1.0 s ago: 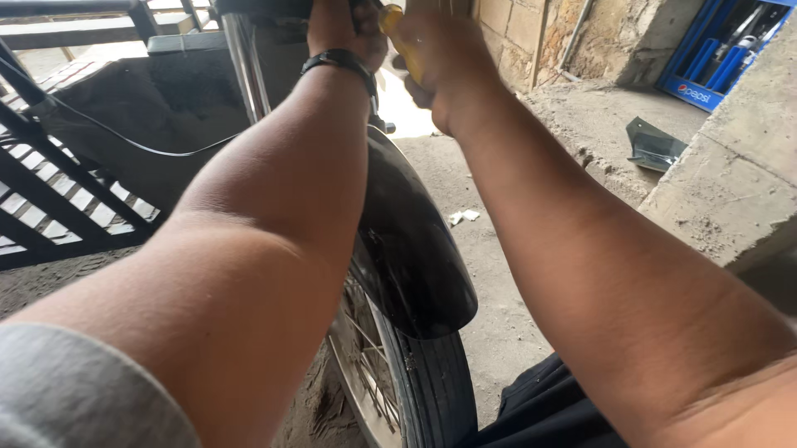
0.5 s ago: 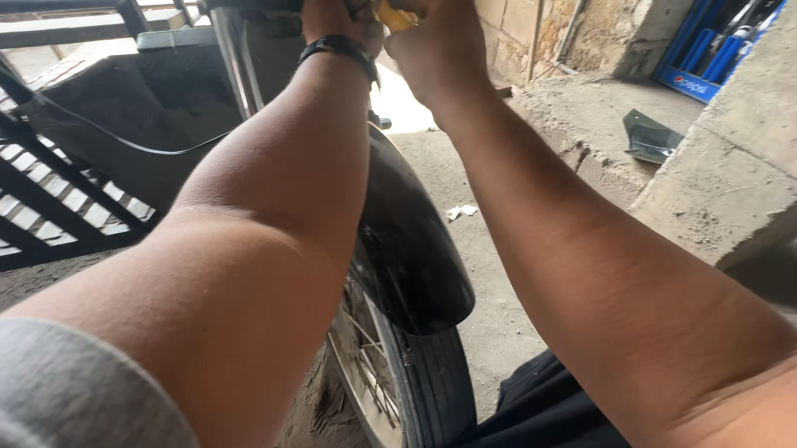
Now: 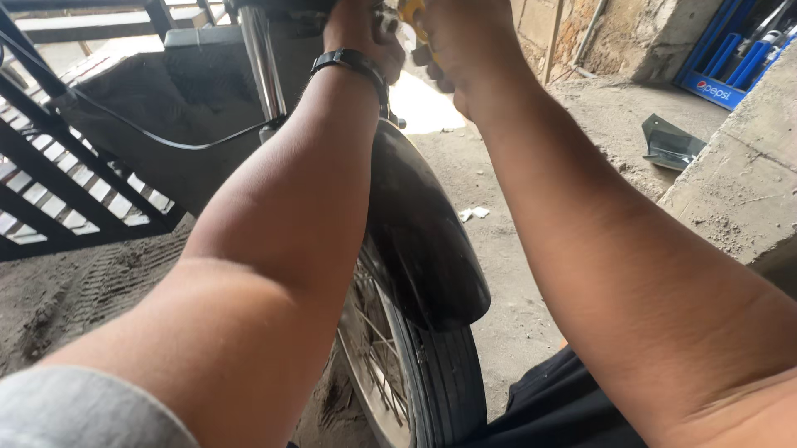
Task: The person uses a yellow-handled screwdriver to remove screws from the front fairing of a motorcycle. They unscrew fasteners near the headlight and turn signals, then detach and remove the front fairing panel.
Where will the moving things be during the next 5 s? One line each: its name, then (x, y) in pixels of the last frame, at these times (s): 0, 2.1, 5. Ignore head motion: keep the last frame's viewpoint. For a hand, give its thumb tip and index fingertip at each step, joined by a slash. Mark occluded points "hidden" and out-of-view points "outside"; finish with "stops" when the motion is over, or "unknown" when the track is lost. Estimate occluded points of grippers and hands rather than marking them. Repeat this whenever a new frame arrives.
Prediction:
yellow-handled screwdriver: (411, 12) (417, 42) hidden
right hand: (429, 22)/(432, 16) (426, 24)/(429, 30) (451, 44)/(451, 67)

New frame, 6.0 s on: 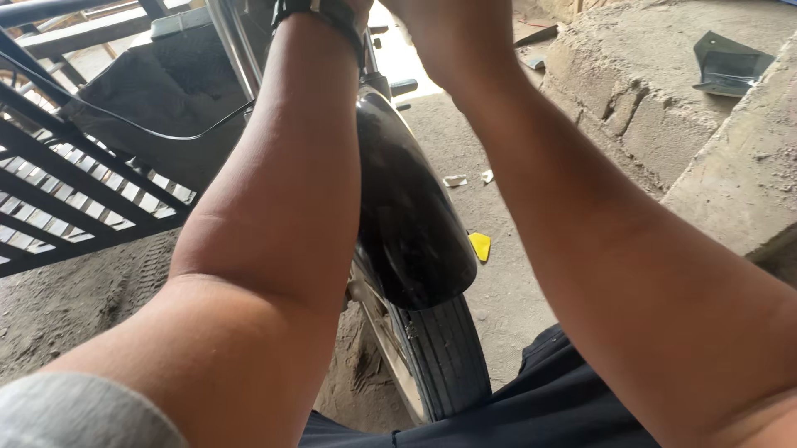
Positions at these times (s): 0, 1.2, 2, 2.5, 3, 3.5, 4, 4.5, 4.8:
right hand: outside/(408, 3) outside/(389, 5) (413, 0)/(401, 19) (407, 4)/(414, 6) outside/(408, 9) outside/(405, 9) (405, 11)/outside (388, 29)/(402, 25) outside/(393, 13)

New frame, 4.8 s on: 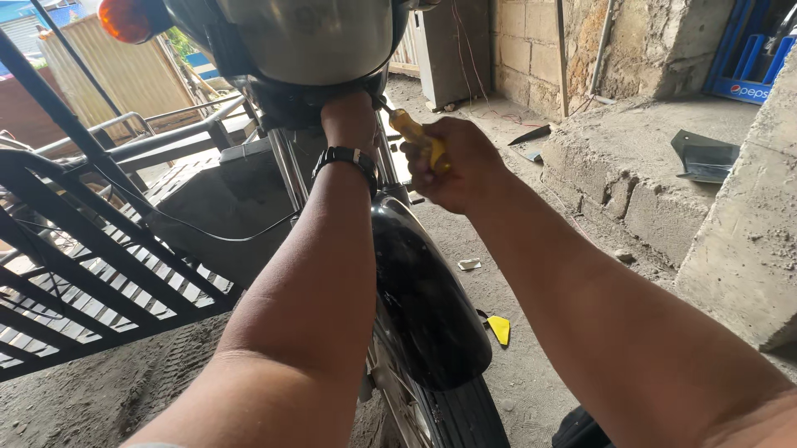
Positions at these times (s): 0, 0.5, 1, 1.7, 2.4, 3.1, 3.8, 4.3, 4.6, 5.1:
yellow-handled screwdriver: (407, 127) (406, 127) (398, 132) (396, 141) (413, 139) (405, 152) (421, 153) (364, 182) (351, 188) (358, 197)
left hand: (365, 115)/(365, 119) (365, 100)/(366, 105) (366, 106)/(367, 99) (364, 92)/(368, 100) (367, 88)/(369, 96) (358, 98)/(349, 113) (370, 96)/(362, 114) (314, 143)/(335, 156) (315, 155)/(336, 166) (322, 164)/(343, 168)
right hand: (423, 125)/(406, 137) (419, 118)/(406, 133) (394, 127)/(404, 143) (390, 139)/(398, 152) (410, 139)/(411, 149) (406, 153)/(404, 160) (419, 150)/(416, 154) (376, 96)/(374, 89) (367, 88)/(370, 89) (371, 74)/(378, 66)

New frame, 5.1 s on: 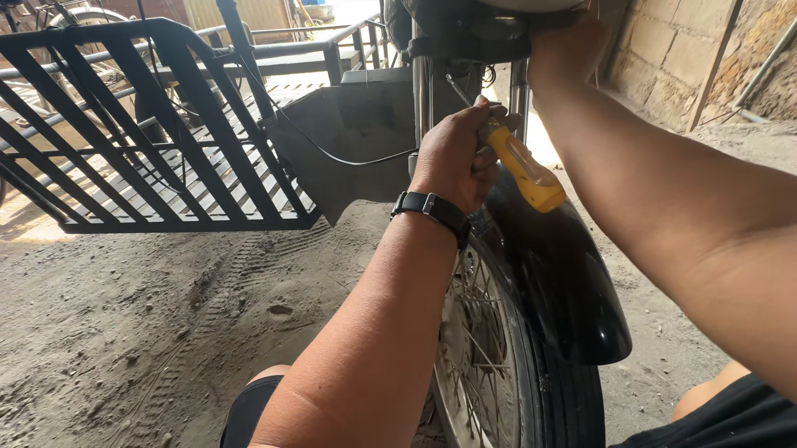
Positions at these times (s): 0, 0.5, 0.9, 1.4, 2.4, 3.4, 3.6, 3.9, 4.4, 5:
yellow-handled screwdriver: (504, 143) (510, 142) (515, 145) (570, 108) (575, 98) (575, 97) (565, 94) (568, 94) (576, 97) (573, 98)
left hand: (481, 99)/(500, 109) (486, 100)/(501, 109) (499, 91)/(511, 110) (560, 57)/(556, 73) (537, 35)/(522, 51) (536, 39)/(524, 50) (537, 37)/(524, 50) (556, 44)/(542, 69) (555, 51)/(546, 69) (536, 48)/(544, 54)
right hand: (538, 20)/(549, 13) (538, 28)/(547, 22) (538, 31)/(545, 26) (600, 123)/(576, 129) (582, 116)/(566, 127) (595, 109)/(568, 113) (575, 110)/(561, 122) (559, 116)/(574, 118) (570, 128)/(581, 124) (610, 110)/(572, 124)

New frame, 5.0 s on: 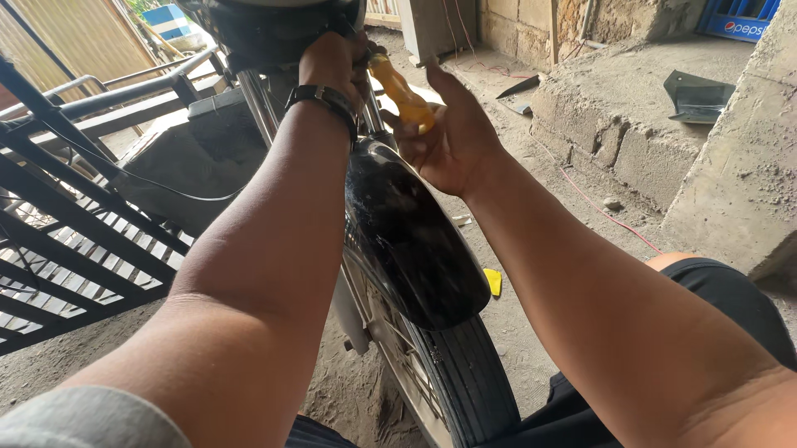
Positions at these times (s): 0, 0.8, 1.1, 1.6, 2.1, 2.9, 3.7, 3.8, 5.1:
yellow-handled screwdriver: (389, 78) (391, 76) (394, 81) (392, 84) (400, 105) (363, 39) (366, 59) (367, 61) hidden
left hand: (354, 35)/(364, 39) (360, 34)/(362, 32) (361, 28)/(363, 34) (354, 22)/(345, 33) (334, 9)/(331, 40) (279, 34)/(280, 46) (306, 62)/(311, 74) (301, 75)/(310, 92) unknown
right hand: (419, 82)/(403, 101) (409, 88)/(405, 91) (400, 97)/(411, 91) (412, 94)/(411, 96) (427, 113)/(424, 113) (387, 16)/(380, 26) unknown

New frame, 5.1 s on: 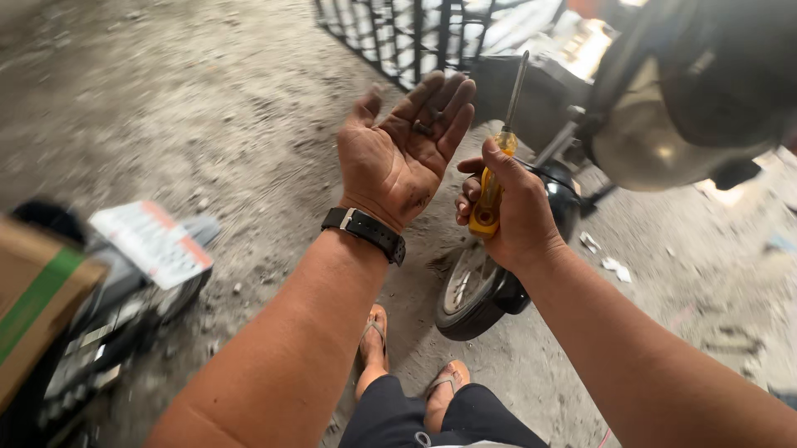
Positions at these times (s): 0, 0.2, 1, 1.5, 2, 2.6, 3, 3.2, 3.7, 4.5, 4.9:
yellow-handled screwdriver: (499, 156) (407, 156) (98, 126) (105, 125) (107, 132) (127, 141) (137, 140) (167, 125) (453, 119) (657, 202) (654, 207)
small dark screw: (422, 127) (335, 186) hidden hidden (52, 188) (52, 188) (52, 188) hidden hidden hidden hidden
left hand: (380, 103)/(431, 93) (337, 168)/(346, 163) (77, 136)/(87, 141) (55, 139)/(49, 139) (29, 148)/(37, 142) outside outside outside (372, 96)/(369, 113) (599, 29)/(590, 58) (605, 33)/(620, 59)
right hand: (494, 143)/(466, 169) (389, 149)/(381, 173) (86, 124)/(101, 145) (91, 124)/(106, 143) (90, 128)/(108, 146) (111, 139)/(128, 155) (121, 138)/(137, 153) (154, 122)/(169, 132) (427, 109)/(440, 116) (687, 181)/(664, 186) (684, 187)/(662, 182)

